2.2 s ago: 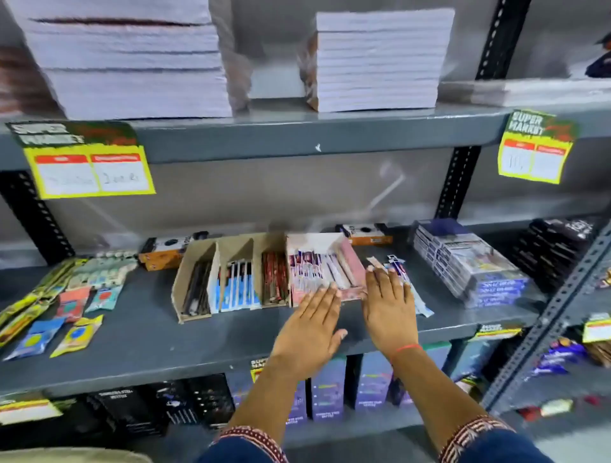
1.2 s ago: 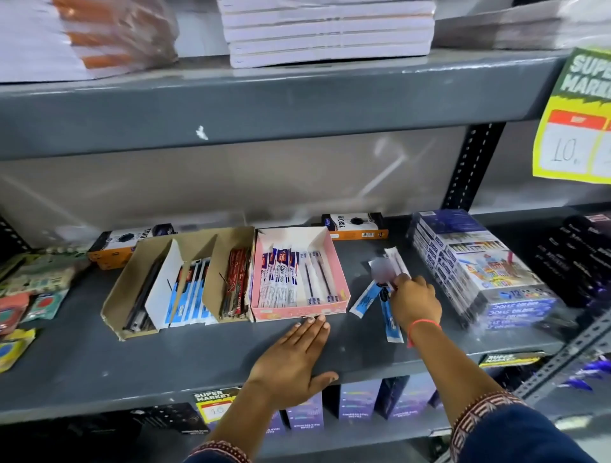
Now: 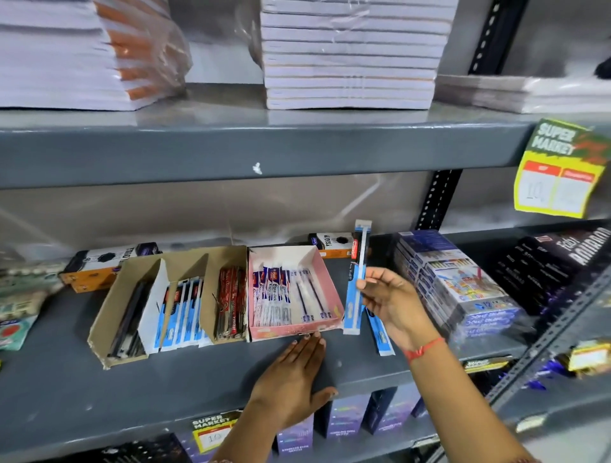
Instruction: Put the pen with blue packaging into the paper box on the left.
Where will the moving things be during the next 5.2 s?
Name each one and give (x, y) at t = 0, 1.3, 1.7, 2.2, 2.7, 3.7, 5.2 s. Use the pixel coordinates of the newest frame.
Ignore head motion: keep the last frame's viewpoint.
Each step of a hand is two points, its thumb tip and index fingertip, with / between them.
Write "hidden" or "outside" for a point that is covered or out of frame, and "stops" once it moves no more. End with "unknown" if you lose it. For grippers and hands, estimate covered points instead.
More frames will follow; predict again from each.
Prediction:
pen in blue packaging: (357, 277) (164, 307) (170, 317) (164, 315) stops
pen in blue packaging: (357, 311) (357, 311) (357, 311) (357, 311) (356, 308) (380, 276) (178, 289)
left hand: (336, 387)/(324, 334) (165, 397)/(157, 363) (171, 406)/(161, 369) (179, 396)/(173, 379) (282, 371)/(277, 334) (281, 372)/(276, 334) (149, 399)/(153, 383)
right hand: (354, 288)/(358, 278) (164, 290)/(170, 280) (176, 291)/(182, 290) (252, 262)/(253, 265) (370, 300)/(382, 298) (375, 277)/(372, 277) (184, 279)/(188, 269)

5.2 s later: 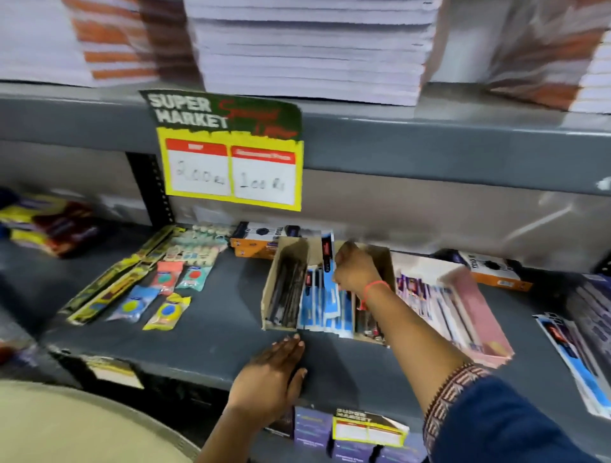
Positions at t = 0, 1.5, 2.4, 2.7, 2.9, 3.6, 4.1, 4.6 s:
pen in blue packaging: (329, 277) (325, 298) stops
pen in blue packaging: (572, 359) (584, 350) (546, 318) (544, 321) (522, 316) (321, 294) stops
left hand: (303, 372)/(300, 356) (437, 396)/(426, 353) (434, 396)/(424, 354) (436, 397)/(425, 354) (438, 396)/(428, 353) (324, 385)/(321, 357) (326, 387)/(324, 359) (395, 405)/(380, 370)
right hand: (338, 269)/(338, 260) (593, 368)/(599, 357) (525, 339)/(538, 335) (519, 345)/(532, 340) (504, 342)/(517, 339) (326, 282)/(322, 293) (325, 295)/(321, 301) (452, 289)/(444, 276)

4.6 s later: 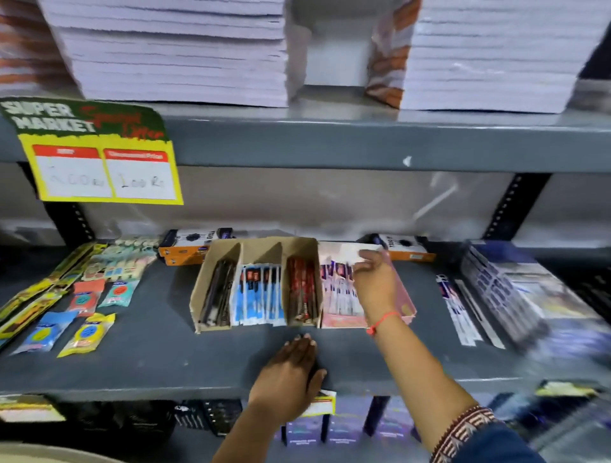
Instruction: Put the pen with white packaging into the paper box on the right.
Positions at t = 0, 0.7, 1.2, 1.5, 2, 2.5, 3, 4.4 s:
pen in white packaging: (454, 310) (451, 306) (435, 287) (414, 287) (345, 276) (341, 285) stops
pen in white packaging: (465, 312) (465, 312) (465, 312) (465, 312) (465, 312) (465, 312) (440, 305) (403, 273)
left hand: (323, 376)/(310, 348) (355, 359)/(349, 325) (356, 360)/(349, 325) (356, 360)/(349, 324) (305, 350)/(297, 320) stops
right hand: (359, 265)/(350, 254) (461, 330)/(457, 331) (413, 324)/(426, 323) (398, 327)/(410, 323) (351, 295)/(352, 290) (353, 286)/(350, 293) (448, 317)/(444, 317) (398, 298)/(405, 292)

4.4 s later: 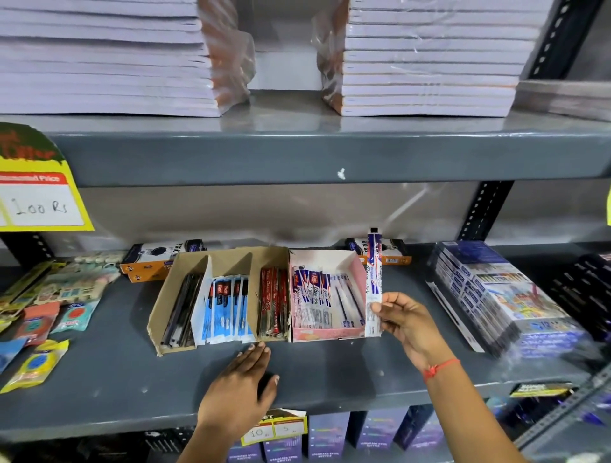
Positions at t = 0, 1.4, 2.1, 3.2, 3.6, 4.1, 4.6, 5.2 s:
pen in white packaging: (373, 283) (314, 296) stops
pen in white packaging: (454, 316) (439, 311) (371, 296) (334, 296) stops
left hand: (277, 370)/(268, 335) (279, 375)/(272, 342) (275, 399)/(268, 364) stops
right hand: (370, 308)/(375, 302) (458, 326)/(455, 317) (379, 308)/(379, 297) (343, 305)/(348, 294) (352, 303)/(354, 284) (355, 297)/(355, 290) (356, 297)/(355, 282) (340, 289)/(342, 287)

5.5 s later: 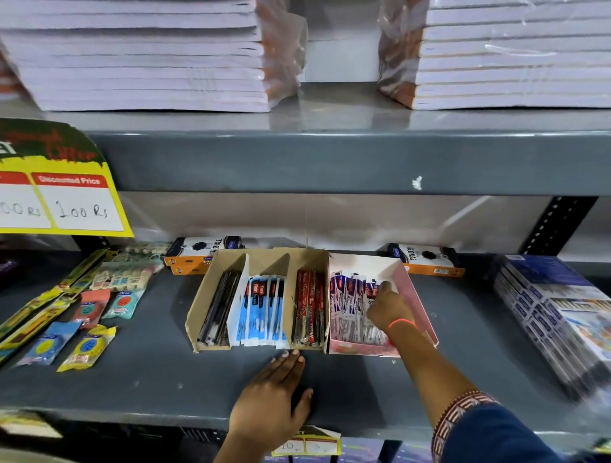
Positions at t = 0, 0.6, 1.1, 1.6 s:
left hand: (311, 411)/(302, 371) (313, 408)/(304, 371) (307, 400)/(301, 368) (310, 392)/(305, 359)
right hand: (384, 308)/(388, 287) (395, 305)/(390, 300) (353, 318)/(350, 289) (366, 308)/(382, 281)

